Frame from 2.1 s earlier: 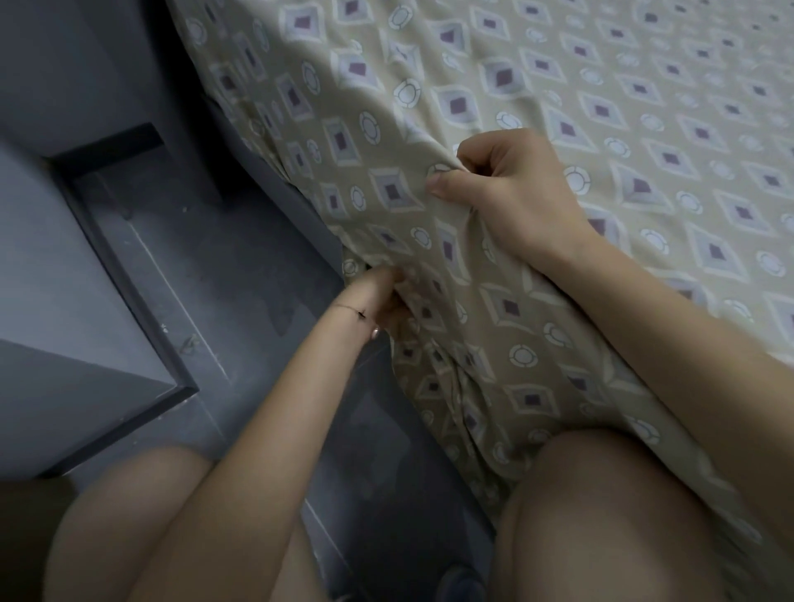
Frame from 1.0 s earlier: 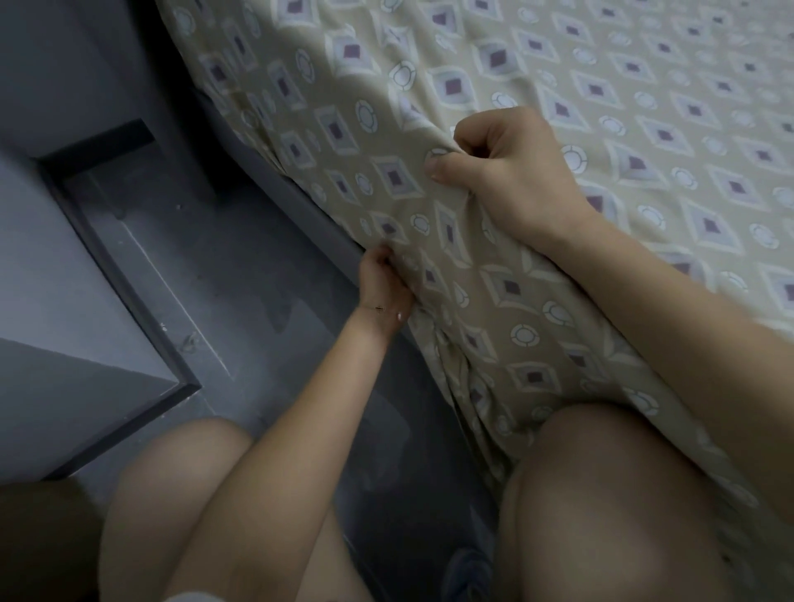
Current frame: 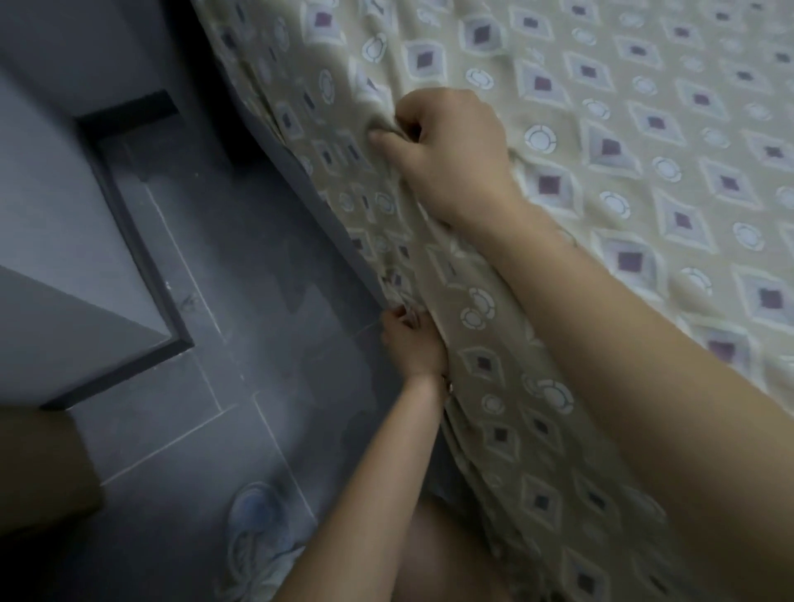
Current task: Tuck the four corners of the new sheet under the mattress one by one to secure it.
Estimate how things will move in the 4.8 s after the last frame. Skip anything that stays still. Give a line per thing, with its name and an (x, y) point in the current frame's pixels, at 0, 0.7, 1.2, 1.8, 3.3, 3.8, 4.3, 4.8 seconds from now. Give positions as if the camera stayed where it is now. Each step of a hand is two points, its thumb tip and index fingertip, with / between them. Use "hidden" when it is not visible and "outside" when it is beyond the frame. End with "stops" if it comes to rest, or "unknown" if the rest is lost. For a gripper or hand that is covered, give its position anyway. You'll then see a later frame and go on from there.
beige patterned bed sheet: (564, 161) (671, 220) (694, 273) (722, 279) (703, 286) outside outside outside
left hand: (419, 308)/(411, 311) (419, 327)/(420, 332) (428, 347)/(423, 340) (442, 328)/(455, 325) (461, 351)/(452, 343) (460, 380)/(454, 390) (488, 437)/(494, 427) (512, 445)/(509, 414)
right hand: (379, 124)/(429, 144) (505, 258)/(537, 259) (522, 277)/(551, 299) (530, 281)/(589, 308) (513, 317)/(555, 317) (574, 364)/(609, 363) (643, 421)/(699, 452) (666, 432)/(742, 487)

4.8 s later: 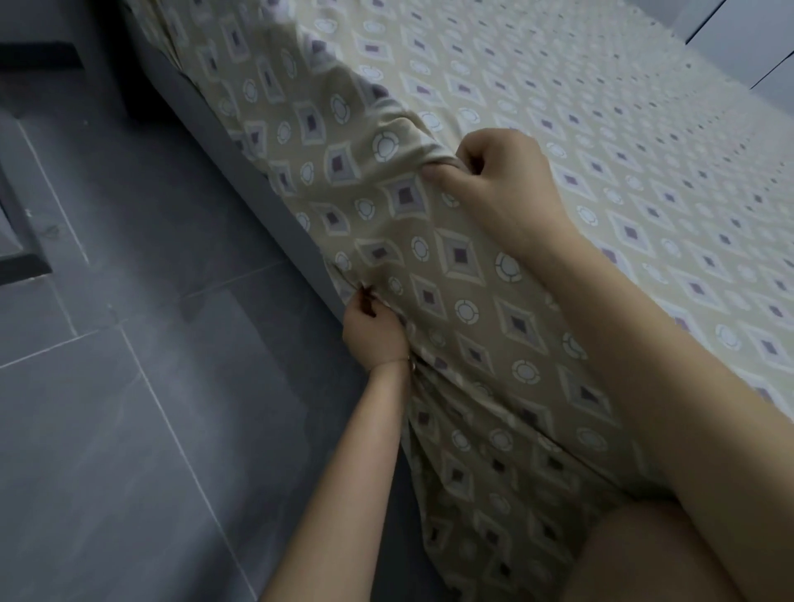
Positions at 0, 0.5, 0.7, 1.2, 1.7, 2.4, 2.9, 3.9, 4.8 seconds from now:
beige patterned bed sheet: (564, 186) (571, 179) (568, 175) (568, 179) (565, 181) (573, 185) (576, 193) (630, 249) (735, 335)
left hand: (370, 301)/(369, 282) (367, 297)/(376, 291) (372, 273)/(386, 266) (375, 325)/(384, 320) (406, 300)/(434, 291) (404, 331)/(422, 335) (423, 323)/(437, 338) (452, 382)/(446, 357) (483, 442)/(488, 465)
right hand: (431, 163)/(473, 186) (431, 156)/(474, 177) (431, 156)/(474, 177) (430, 154)/(466, 180) (429, 155)/(472, 181) (428, 157)/(467, 181) (426, 160)/(459, 183) (455, 222)/(501, 207) (647, 410)/(706, 435)

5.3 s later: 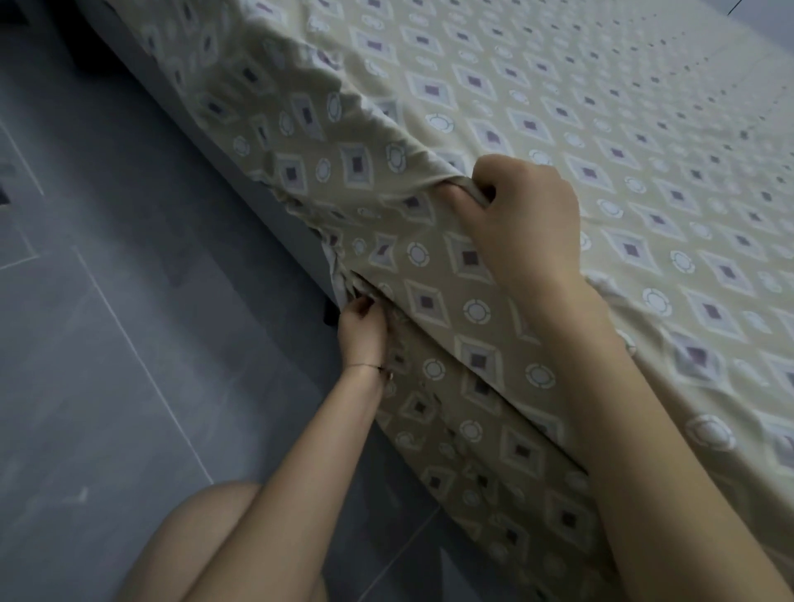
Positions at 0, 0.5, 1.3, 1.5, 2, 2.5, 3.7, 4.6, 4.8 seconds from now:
beige patterned bed sheet: (515, 137) (507, 132) (506, 133) (498, 130) (508, 138) (596, 149) (544, 260) (544, 297) (544, 299)
left hand: (379, 305)/(390, 300) (392, 282)/(408, 278) (354, 276)/(376, 269) (359, 281)/(375, 255) (346, 253)/(360, 255) (524, 244)/(532, 224) (399, 340)/(386, 334) (427, 367)/(437, 358) (418, 371)/(435, 359)
right hand: (446, 180)/(499, 210) (450, 179)/(501, 207) (457, 174)/(506, 201) (465, 179)/(502, 201) (455, 188)/(497, 207) (569, 228)/(575, 260) (480, 407)/(461, 383) (542, 451)/(497, 409) (516, 451)/(500, 417)

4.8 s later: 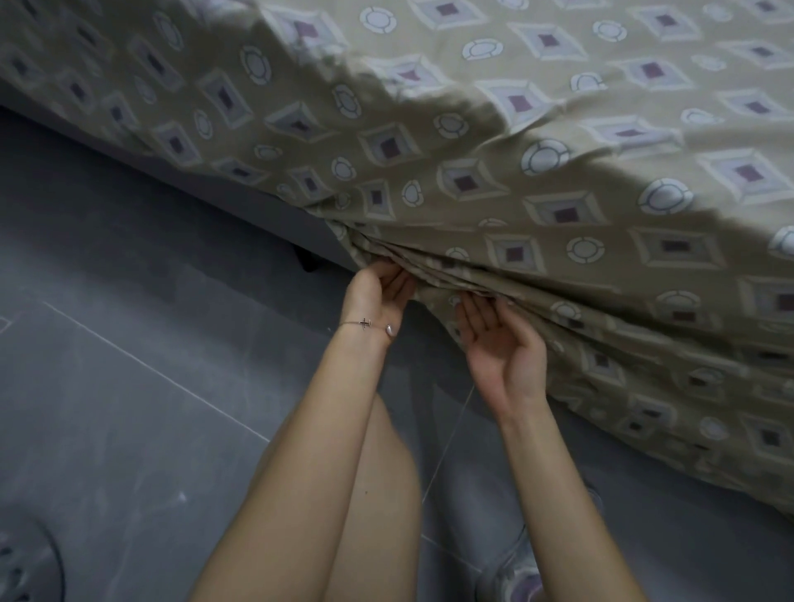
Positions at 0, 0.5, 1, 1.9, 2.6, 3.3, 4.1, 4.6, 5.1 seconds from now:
beige patterned bed sheet: (484, 143) (483, 144) (481, 149) (484, 149) (508, 162) (524, 173) (528, 163) (522, 168) (525, 171)
left hand: (396, 271)/(409, 254) (410, 263)/(416, 237) (398, 258)/(411, 239) (401, 267)/(421, 258) (407, 267)/(430, 246) (431, 252)/(439, 220) (424, 247)/(435, 218) (440, 290)/(468, 284) (458, 295)/(475, 270)
right hand: (499, 299)/(483, 278) (487, 285)/(465, 262) (480, 266)/(467, 242) (472, 267)/(460, 251) (515, 328)/(505, 317) (522, 273)/(520, 243) (536, 310)/(521, 286) (540, 309)/(527, 276) (542, 315)/(522, 278)

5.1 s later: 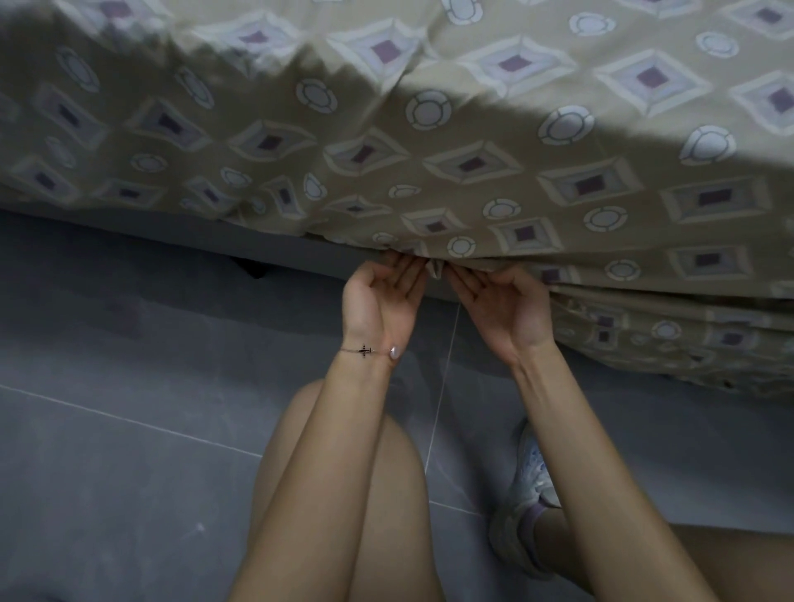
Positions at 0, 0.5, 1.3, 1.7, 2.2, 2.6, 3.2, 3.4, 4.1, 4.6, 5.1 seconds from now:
beige patterned bed sheet: (434, 124) (458, 122) (574, 103) (601, 101) (622, 105) (638, 88) (648, 68) (632, 80) (574, 84) (577, 72) (579, 78)
left hand: (400, 271)/(412, 241) (413, 271)/(418, 237) (590, 167)/(602, 140) (594, 145)/(605, 126) (649, 157)/(616, 131) (724, 161)/(692, 145) (759, 128)/(705, 132) (710, 146)/(691, 140) (590, 112)/(555, 109) (595, 92)/(558, 103) (601, 126)/(602, 98)
right hand: (484, 272)/(461, 238) (479, 276)/(457, 245) (585, 303)/(589, 295) (592, 308)/(599, 291) (633, 302)/(613, 287) (623, 302)/(607, 286) (567, 267)/(588, 237) (551, 312)/(551, 289) (548, 301)/(527, 276) (527, 258)/(513, 228) (582, 315)/(581, 302)

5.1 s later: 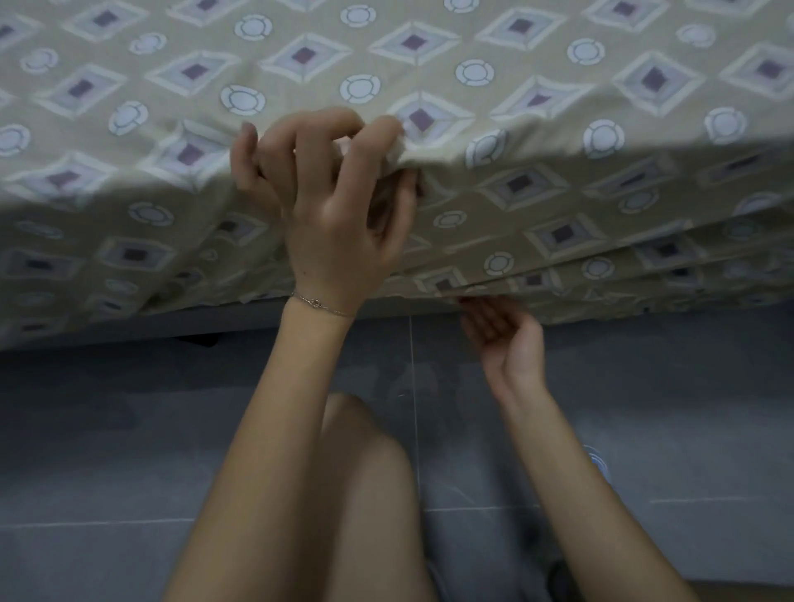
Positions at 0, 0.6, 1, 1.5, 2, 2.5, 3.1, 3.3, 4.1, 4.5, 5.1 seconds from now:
beige patterned bed sheet: (391, 112) (508, 107) (536, 139) (527, 142) (515, 151) (515, 160) (494, 175) (494, 172) (496, 183) (494, 175) (492, 182)
left hand: (400, 161)/(390, 139) (565, 140)/(545, 143) (560, 271)/(552, 265) (504, 295)/(505, 287) (488, 304)/(496, 294) (468, 290)/(488, 277) (458, 290)/(460, 306) (451, 302)/(462, 298) (463, 310)/(467, 284) (461, 317)/(466, 284) (465, 325)/(467, 284)
right hand: (495, 304)/(486, 293) (571, 265)/(577, 256) (560, 298)/(557, 289) (568, 291)/(575, 293) (589, 268)/(567, 264) (576, 268)/(556, 259) (554, 295)/(558, 309) (559, 293)/(534, 287) (582, 282)/(554, 259) (563, 292)/(561, 276) (575, 277)/(552, 256)

